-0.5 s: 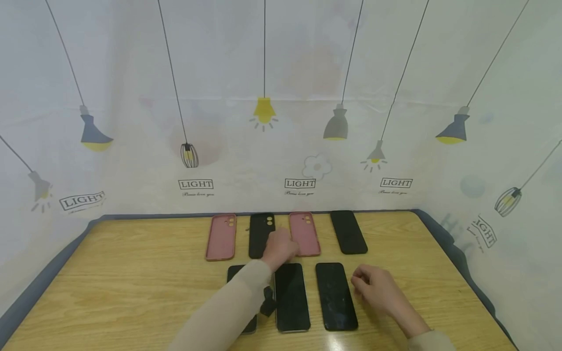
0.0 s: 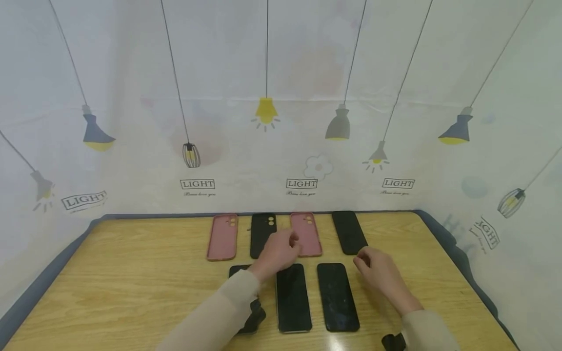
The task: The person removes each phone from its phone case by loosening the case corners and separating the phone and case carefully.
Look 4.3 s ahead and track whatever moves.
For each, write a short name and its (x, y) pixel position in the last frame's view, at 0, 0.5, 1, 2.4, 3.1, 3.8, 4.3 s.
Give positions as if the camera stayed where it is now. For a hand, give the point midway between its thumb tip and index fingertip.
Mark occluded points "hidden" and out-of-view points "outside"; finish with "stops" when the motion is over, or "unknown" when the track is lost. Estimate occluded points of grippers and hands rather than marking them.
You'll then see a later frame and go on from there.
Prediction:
black smartphone: (350, 232) (350, 232) (349, 232) (346, 233) (322, 235) (304, 242) (302, 247)
black phone case: (350, 232) (350, 232) (349, 232) (346, 233) (322, 235) (304, 242) (302, 247)
left hand: (300, 238) (302, 250) (303, 262) (295, 253) (297, 247) (300, 254) (299, 254)
right hand: (352, 255) (355, 242) (355, 241) (354, 236) (332, 244) (312, 254) (313, 250)

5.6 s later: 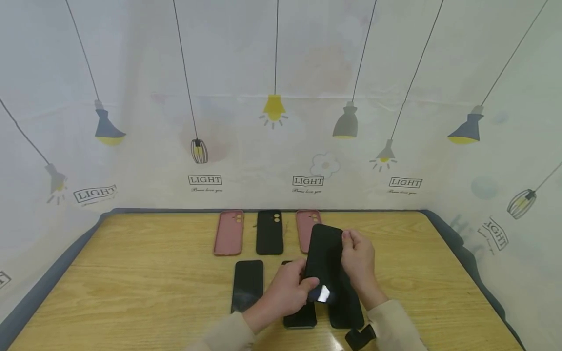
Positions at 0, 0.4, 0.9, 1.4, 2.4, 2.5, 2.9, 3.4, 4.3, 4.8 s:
black smartphone: (323, 263) (323, 262) (324, 264) (322, 262) (304, 238) stops
black phone case: (323, 263) (323, 262) (324, 264) (322, 262) (304, 238) stops
left hand: (317, 272) (315, 268) (316, 269) (314, 266) (300, 246) stops
right hand: (340, 234) (343, 237) (338, 233) (335, 229) (312, 253) (312, 254) (314, 251) (317, 249) (318, 249) (315, 257)

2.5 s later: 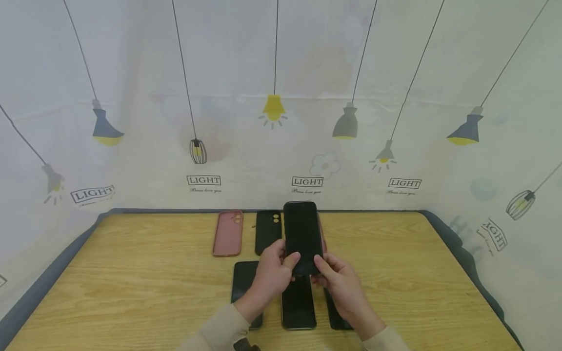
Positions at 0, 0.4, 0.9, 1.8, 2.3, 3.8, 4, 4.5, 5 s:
black smartphone: (303, 238) (304, 239) (304, 238) (306, 238) (303, 240) (306, 247) (307, 247) (308, 248) (318, 250)
black phone case: (303, 238) (304, 239) (304, 238) (306, 238) (303, 240) (306, 247) (307, 247) (307, 248) (308, 251)
left hand: (299, 245) (300, 247) (299, 245) (300, 247) (298, 248) (298, 253) (298, 255) (300, 256) (308, 259)
right hand: (311, 255) (314, 252) (317, 250) (318, 250) (314, 258) (311, 269) (313, 271) (319, 270) (328, 266)

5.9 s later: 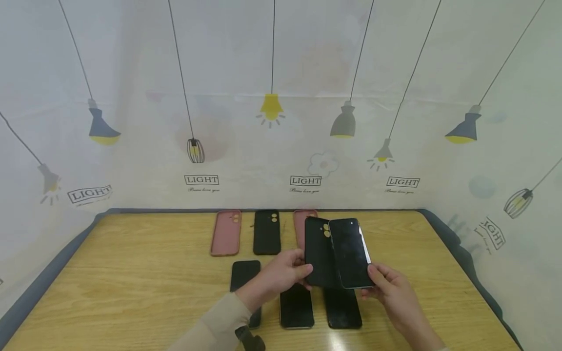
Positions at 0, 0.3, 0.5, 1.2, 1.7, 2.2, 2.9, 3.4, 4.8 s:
black smartphone: (351, 253) (362, 254) (367, 259) (382, 276) (383, 286) (382, 291) stops
black phone case: (321, 253) (322, 246) (322, 240) (333, 228) (339, 225) (339, 225) (340, 226) (341, 227) (346, 231)
left hand: (313, 262) (314, 254) (315, 250) (327, 235) (330, 237) (332, 236) (331, 238) (334, 237) (341, 240)
right hand: (359, 261) (370, 265) (376, 271) (391, 287) (392, 298) (393, 305) (396, 306) (396, 305) (372, 257)

